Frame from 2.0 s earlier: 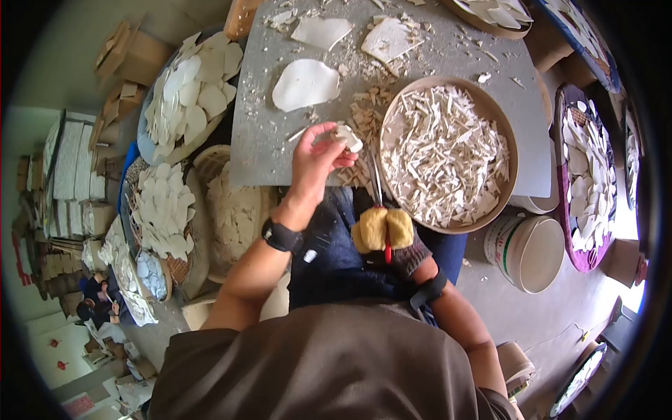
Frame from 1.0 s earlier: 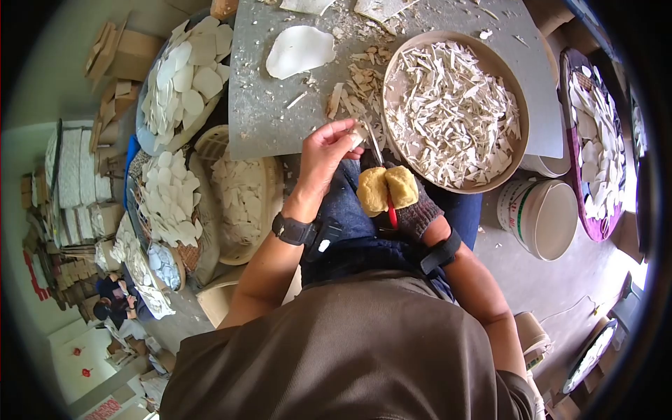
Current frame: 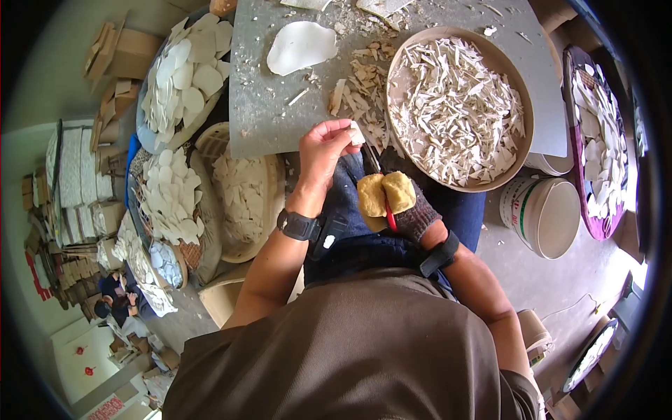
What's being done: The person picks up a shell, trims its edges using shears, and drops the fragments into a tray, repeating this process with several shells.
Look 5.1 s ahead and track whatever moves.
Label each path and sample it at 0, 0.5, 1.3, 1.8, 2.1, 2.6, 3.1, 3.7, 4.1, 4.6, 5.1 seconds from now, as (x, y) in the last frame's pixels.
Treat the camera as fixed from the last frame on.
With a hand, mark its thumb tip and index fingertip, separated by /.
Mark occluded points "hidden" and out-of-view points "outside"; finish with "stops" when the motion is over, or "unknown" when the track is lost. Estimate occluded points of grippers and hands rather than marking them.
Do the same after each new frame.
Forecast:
shears with yellow padded handles: (383, 187) (385, 196) (394, 204) (397, 200) (398, 200) (401, 199) (397, 201) (396, 218) (392, 215) (406, 206) (405, 208)
squarish white shell slice: (383, 5) (383, 5) (383, 5) (403, 4) outside outside (295, 5) (203, 297) hidden hidden hidden
angular white shell slice: (306, 3) (306, 3) (306, 3) (306, 3) (316, 2) outside (298, 38) (208, 296) hidden hidden hidden
left hand: (351, 131)/(350, 124) (256, 112)/(249, 93) (354, 4)/(354, 1) (394, 7)/(378, 0) outside outside (250, 33)/(276, 17) (208, 307)/(200, 303) (231, 277)/(224, 272) (280, 128)/(275, 114) (305, 54)/(271, 35)
right hand: (369, 212)/(366, 195) (374, 209)/(372, 197) (391, 219)/(389, 207) (393, 215)/(393, 206) (392, 209)/(389, 204) (396, 210)/(393, 199) (392, 210)/(388, 210) (382, 218)/(382, 217) (380, 219)/(380, 217) (400, 209)/(392, 199) (401, 223)/(400, 202)

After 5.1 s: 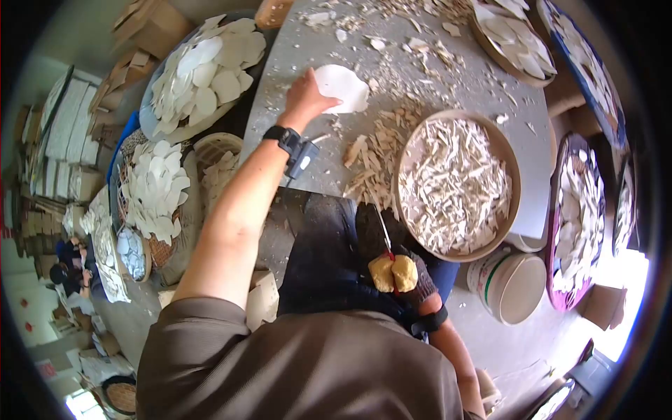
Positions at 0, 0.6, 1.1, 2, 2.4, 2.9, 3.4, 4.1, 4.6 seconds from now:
shears with yellow padded handles: (392, 265) (409, 259) (414, 259) (423, 269) (423, 266) (423, 263) (422, 264) (413, 269) (423, 274)
large rounded white shell slice: (339, 89) (358, 168) (391, 220) (396, 224) (403, 223) (402, 201) (398, 204) (394, 205) (392, 210)
left hand: (336, 100)/(310, 70) (343, 175)/(340, 152) (387, 243)/(361, 194) (393, 242)/(387, 188) (393, 234)/(392, 177) (389, 216)/(376, 173) (388, 217)/(376, 177) (384, 215)/(369, 176) (386, 217)/(377, 176)
right hand: (385, 277)/(387, 259) (411, 259)/(400, 256) (404, 261)/(402, 251) (408, 279)/(410, 267) (409, 271)/(408, 262) (407, 270)/(407, 261) (410, 267)/(408, 260) (399, 279)/(412, 261) (408, 282)/(415, 269)

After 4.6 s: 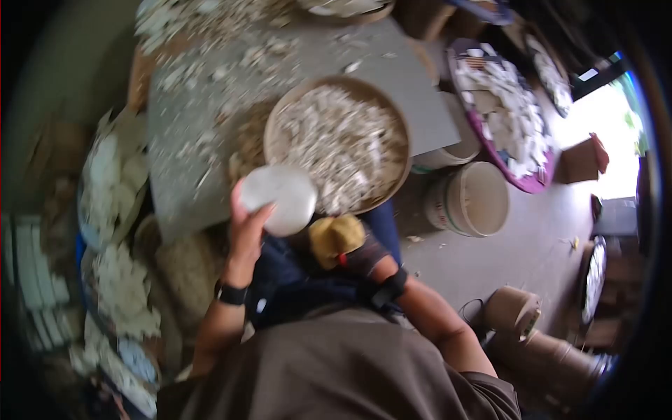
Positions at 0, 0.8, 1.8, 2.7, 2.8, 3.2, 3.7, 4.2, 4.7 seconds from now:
shears with yellow padded handles: (335, 236) (332, 228) (328, 232) (330, 232) (326, 233) (328, 227) (327, 236) (314, 248) (325, 264)
large rounded white shell slice: (278, 198) (274, 203) (271, 204) (268, 207) (260, 203) (266, 205) (248, 205) (78, 163) hidden
left hand: (271, 207)/(249, 179) (264, 207)/(247, 169) (258, 203)/(249, 175) (248, 212)/(234, 187) (241, 204)/(225, 188) (246, 199)/(235, 180) (235, 194)/(234, 172) (107, 179)/(109, 171) (312, 160)/(308, 159)
right hand: (326, 250)/(324, 236) (320, 241)/(317, 233) (316, 247)/(313, 237) (321, 246)/(317, 236) (321, 249)/(317, 239) (321, 240)/(313, 232) (327, 236)/(319, 238) (309, 266)/(308, 249) (317, 259)/(314, 261)

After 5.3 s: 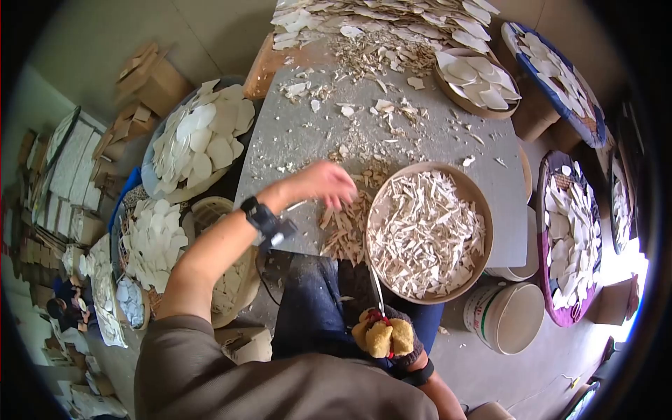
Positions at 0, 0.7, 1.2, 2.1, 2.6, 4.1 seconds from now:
shears with yellow padded handles: (384, 327) (366, 302) (362, 311) (351, 286) (354, 293) (357, 285)
small oblong white shell fragment: (296, 89) (318, 95) (320, 129) (328, 239) (330, 242) (339, 240)
left hand: (349, 193)/(351, 192) (310, 97)/(316, 92) (387, 117)/(388, 115) (326, 242)/(321, 225) (329, 243)/(327, 227) (337, 240)/(333, 229)
right hand: (374, 325)/(367, 321) (358, 299)/(352, 292) (360, 314)/(355, 306) (340, 295)/(337, 285) (339, 310)/(341, 295) (340, 299)/(342, 287)

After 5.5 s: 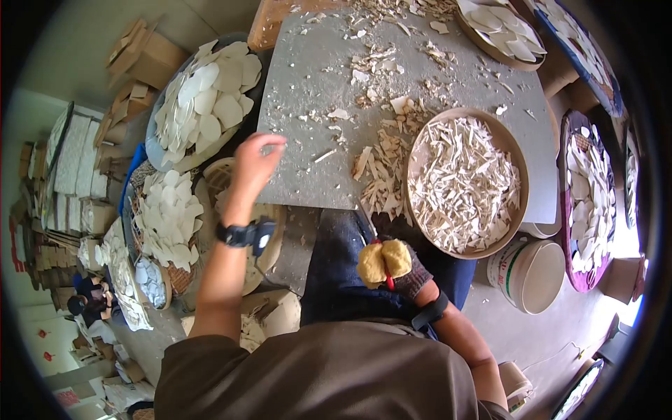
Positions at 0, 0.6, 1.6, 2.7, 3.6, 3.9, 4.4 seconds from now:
shears with yellow padded handles: (381, 254) (396, 251) (391, 244) (385, 253) (411, 243) (408, 248) (420, 260)
small brown-edged shell fragment: (400, 104) (402, 103) (375, 188) hidden hidden hidden hidden
small flat white shell fragment: (338, 113) (338, 113) (338, 113) (339, 115) (389, 159) (396, 193) (408, 201)
left hand: (282, 148)/(283, 141) (396, 103)/(392, 100) (366, 189)/(365, 183) (335, 113)/(336, 110) (389, 157)/(390, 149) (396, 195)/(396, 181) (408, 204)/(410, 195)
right hand: (372, 264)/(369, 254) (386, 265)/(386, 250) (378, 262)/(377, 251) (376, 264)/(375, 259) (405, 256)/(393, 247) (389, 267)/(386, 249) (402, 278)/(405, 260)

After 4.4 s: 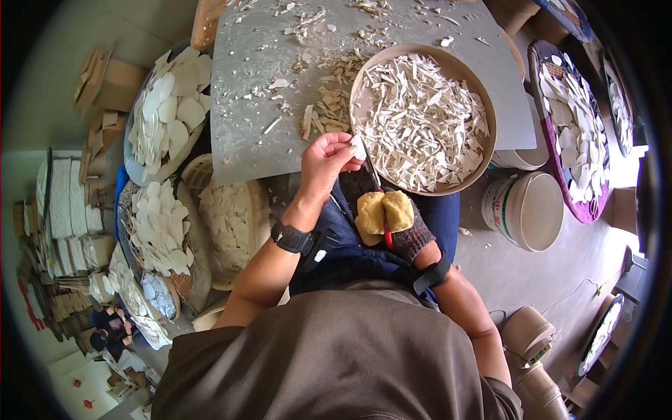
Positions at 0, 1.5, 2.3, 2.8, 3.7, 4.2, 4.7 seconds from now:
shears with yellow padded handles: (382, 205) (366, 218) (398, 206) (388, 215) (390, 215) (392, 220) (396, 214)
left hand: (352, 147)/(354, 139) (313, 127)/(312, 108) (341, 118)/(340, 103) outside outside (368, 15)/outside (320, 94)/(323, 88)
right hand: (367, 227)/(367, 208) (358, 237)/(358, 218) (391, 209)/(389, 189) (381, 207)/(378, 201) (384, 190)/(379, 183) (387, 207)/(381, 197) (390, 209)/(383, 196)

